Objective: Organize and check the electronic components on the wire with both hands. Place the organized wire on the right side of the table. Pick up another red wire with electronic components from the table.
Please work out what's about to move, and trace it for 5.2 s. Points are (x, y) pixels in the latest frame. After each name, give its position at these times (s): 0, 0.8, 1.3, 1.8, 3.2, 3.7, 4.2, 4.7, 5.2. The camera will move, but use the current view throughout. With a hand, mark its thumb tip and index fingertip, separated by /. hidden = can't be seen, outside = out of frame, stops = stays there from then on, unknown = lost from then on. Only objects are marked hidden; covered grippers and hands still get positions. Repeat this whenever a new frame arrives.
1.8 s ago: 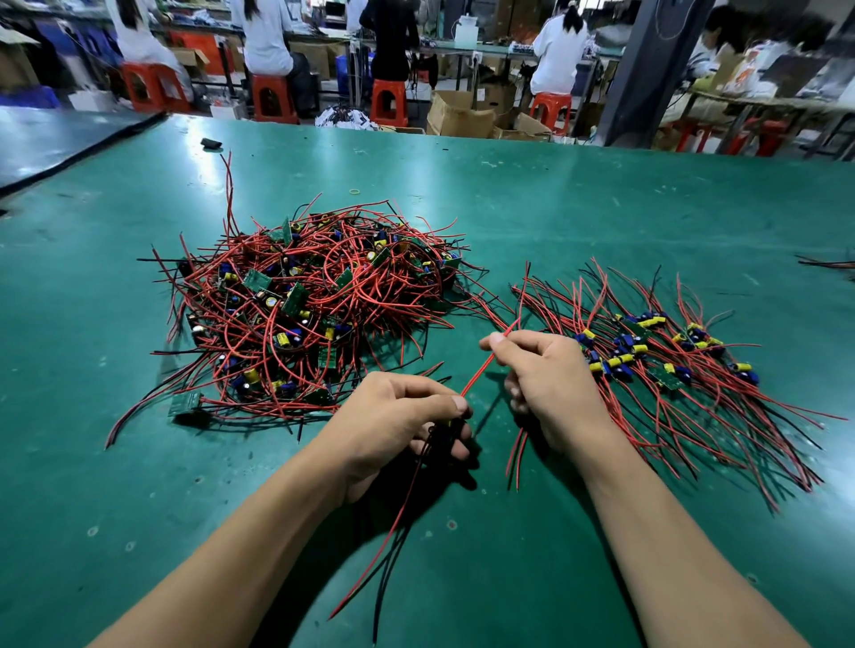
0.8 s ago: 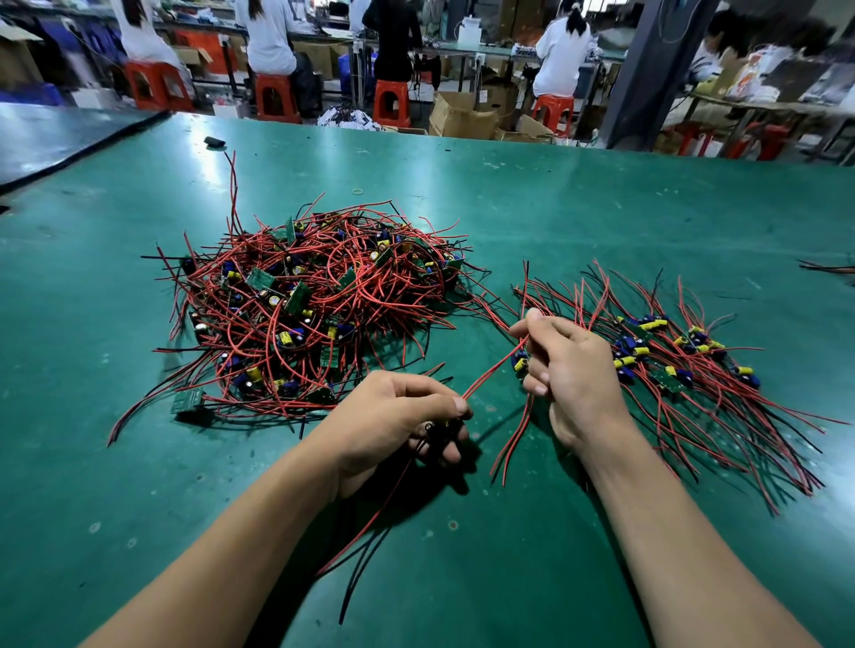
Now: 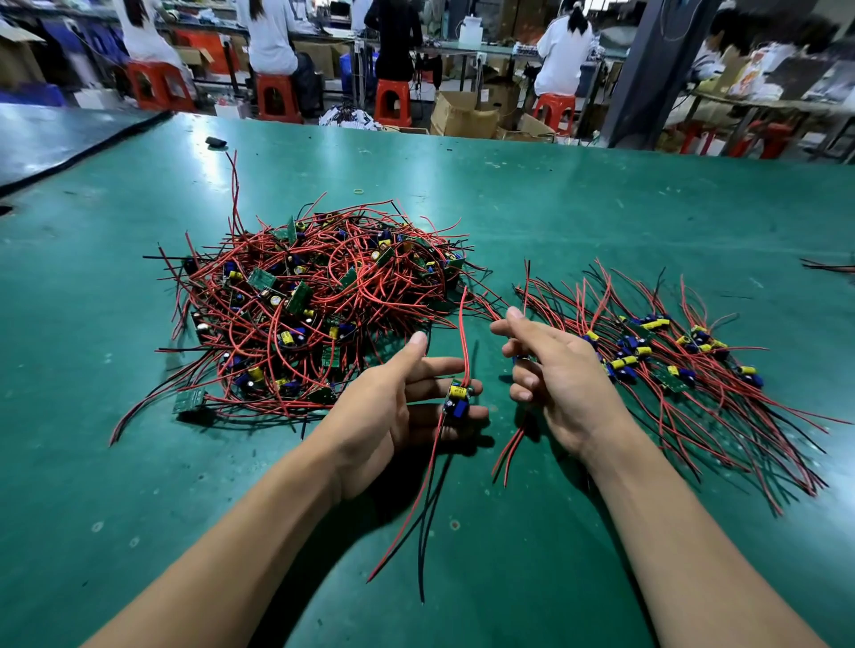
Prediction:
small circuit board with red and black wires: (457, 401) (487, 350) hidden hidden hidden hidden hidden hidden hidden
small circuit board with red and black wires: hidden hidden hidden (338, 332) (451, 396) (469, 374) (467, 379) (468, 384) (455, 391)
left hand: (421, 333)/(466, 365) (420, 328)/(462, 336) (442, 379)/(439, 360) (388, 361)/(336, 325) (456, 389)/(453, 389) (454, 387)/(452, 373) (431, 358)/(444, 369) (471, 417)/(459, 381) (460, 415)/(465, 386)
right hand: (508, 311)/(491, 333) (479, 344)/(493, 341) (456, 371)/(457, 367) (468, 368)/(469, 372) (441, 376)/(438, 376) (468, 348)/(465, 347) (463, 352)/(453, 355) (457, 348)/(449, 349) (444, 363)/(442, 360)

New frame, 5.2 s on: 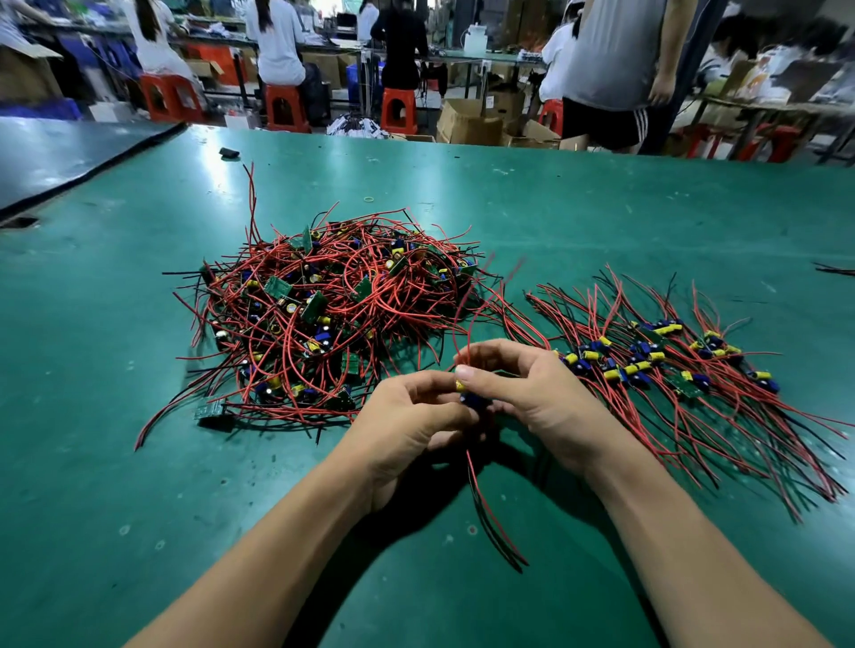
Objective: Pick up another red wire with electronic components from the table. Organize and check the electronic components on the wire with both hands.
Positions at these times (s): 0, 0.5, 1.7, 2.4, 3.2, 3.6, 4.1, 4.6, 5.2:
small circuit board with red and black wires: (472, 397) (471, 386) (460, 431) (462, 434) (451, 414) (461, 428) (466, 432) (469, 437) (459, 427)
left hand: (476, 421)/(481, 392) (476, 398)/(470, 391) (476, 408)/(479, 424) (478, 407)/(487, 413) (463, 384)/(467, 396) (477, 394)/(479, 406) (483, 401)/(486, 411) (486, 410)/(489, 421) (475, 399)/(480, 409)
right hand: (461, 369)/(459, 366) (471, 356)/(464, 368) (487, 352)/(493, 381) (546, 309)/(541, 346) (462, 368)/(449, 372) (479, 350)/(481, 367) (511, 328)/(517, 348) (544, 315)/(551, 339) (552, 297)/(518, 323)

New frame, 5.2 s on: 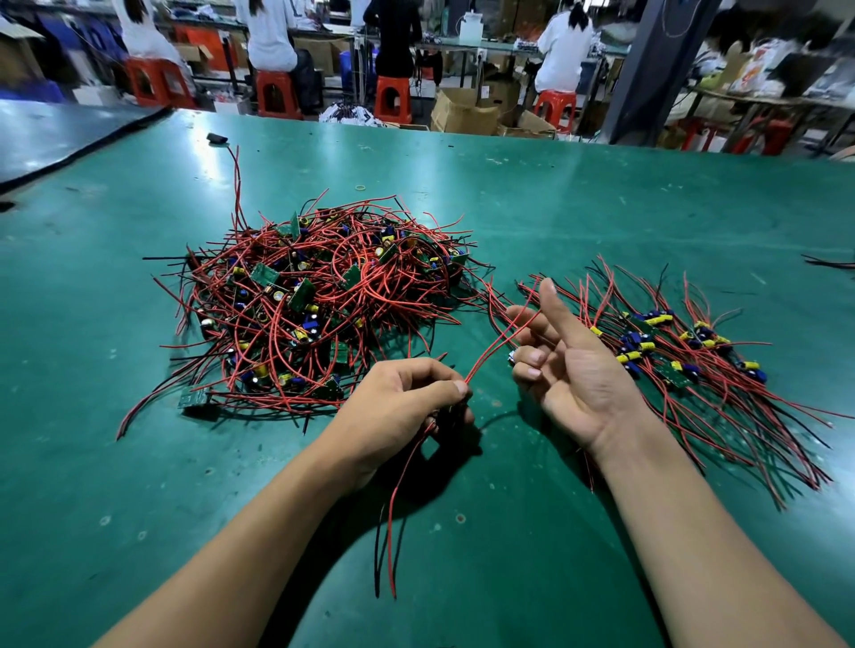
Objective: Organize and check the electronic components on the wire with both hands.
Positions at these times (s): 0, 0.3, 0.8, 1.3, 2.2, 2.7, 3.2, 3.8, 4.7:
small circuit board with red and black wires: (448, 415) (441, 400) (437, 396) (469, 321) (472, 389) (453, 414) (445, 425) (445, 425) (432, 414)
left hand: (464, 387)/(468, 398) (453, 367)/(457, 373) (460, 357)/(450, 351) (443, 339)/(468, 331) (465, 385)/(464, 367) (462, 386)/(466, 399) (464, 407)/(468, 416) (464, 406)/(469, 415) (454, 380)/(465, 394)
right hand: (541, 285)/(507, 311) (516, 300)/(481, 315) (446, 388)/(433, 366) (461, 346)/(479, 313) (464, 339)/(459, 350) (446, 362)/(454, 376) (465, 340)/(475, 341) (508, 308)/(520, 317) (446, 356)/(439, 361)

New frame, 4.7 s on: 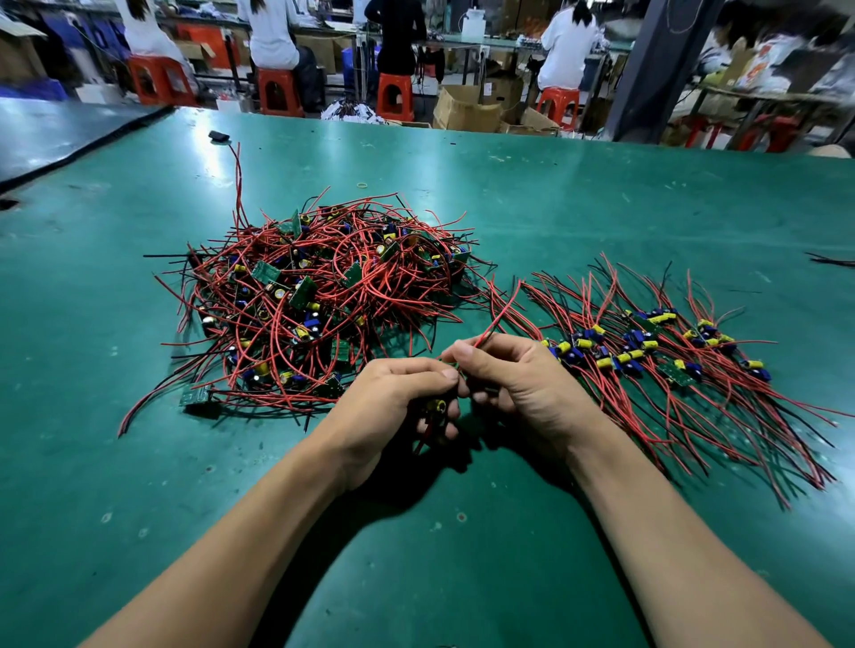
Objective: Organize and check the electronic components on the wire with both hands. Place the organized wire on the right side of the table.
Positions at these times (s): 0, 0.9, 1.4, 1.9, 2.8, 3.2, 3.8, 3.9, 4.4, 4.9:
small circuit board with red and black wires: (436, 413) (446, 421) (453, 425) (460, 381) (526, 355) hidden hidden hidden hidden hidden
left hand: (457, 378)/(469, 393) (467, 386)/(475, 404) (472, 391)/(480, 405) (413, 311)/(463, 338) (414, 340)/(416, 346) (364, 362)/(367, 339) (381, 366)/(388, 348) (386, 371)/(389, 352) (359, 374)/(358, 358) (419, 379)/(438, 363)
right hand: (449, 355)/(442, 359) (524, 298)/(512, 321) (548, 293)/(538, 312) (563, 282)/(524, 306) (518, 325)/(536, 300) (493, 353)/(495, 353) (458, 367)/(459, 350) (457, 368)/(459, 354) (455, 370)/(456, 359) (458, 374)/(458, 346)

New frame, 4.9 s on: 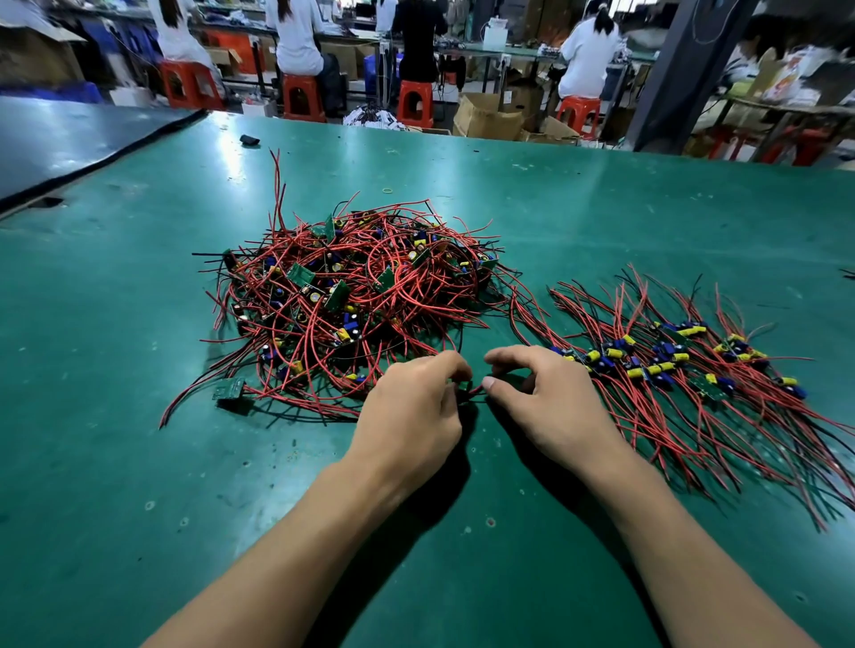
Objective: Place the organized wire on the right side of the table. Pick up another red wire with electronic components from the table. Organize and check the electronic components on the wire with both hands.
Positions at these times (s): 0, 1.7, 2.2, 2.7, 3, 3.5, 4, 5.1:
small circuit board with red and black wires: (452, 385) (525, 328) (574, 315) (466, 351) (460, 348) (479, 395) (476, 412) (459, 414)
left hand: (446, 383)/(465, 369) (457, 378)/(446, 351) (461, 365)/(451, 346) (484, 356)/(492, 347) (481, 355)/(481, 351) (500, 368)/(499, 385) (481, 379)/(499, 402) (474, 391)/(480, 418)
right hand: (483, 381)/(483, 353) (529, 333)/(519, 313) (568, 315)/(561, 300) (469, 349)/(453, 346) (486, 357)/(471, 348) (495, 347)/(487, 358) (473, 363)/(467, 370) (539, 318)/(521, 317)

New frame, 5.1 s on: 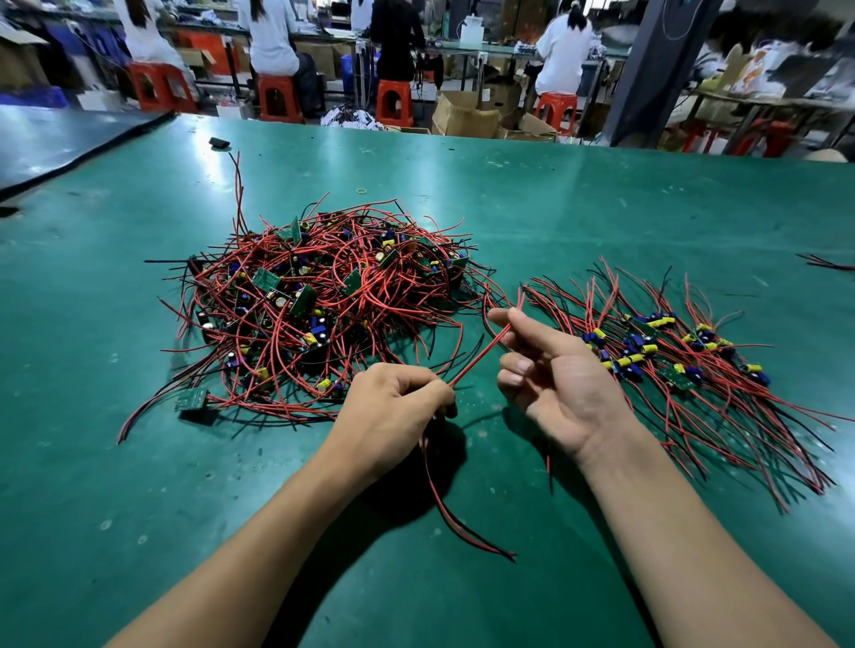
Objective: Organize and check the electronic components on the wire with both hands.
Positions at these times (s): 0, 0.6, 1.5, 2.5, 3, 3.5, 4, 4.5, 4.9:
small circuit board with red and black wires: (430, 415) (428, 415) (430, 417) (426, 352) (473, 349) (462, 367) (468, 390) (461, 404) (451, 401)
left hand: (445, 392)/(451, 418) (445, 393)/(451, 420) (447, 392)/(455, 414) (432, 317)/(438, 327) (444, 375)/(468, 349) (470, 374)/(460, 374) (464, 382)/(479, 389) (463, 390)/(476, 385) (460, 387)/(465, 391)
right hand: (507, 316)/(490, 315) (516, 310)/(503, 316) (505, 309)/(482, 324) (434, 365)/(420, 362) (474, 330)/(478, 342) (452, 343)/(474, 358) (454, 352)/(464, 361) (449, 371)/(429, 369) (447, 358)/(451, 370)

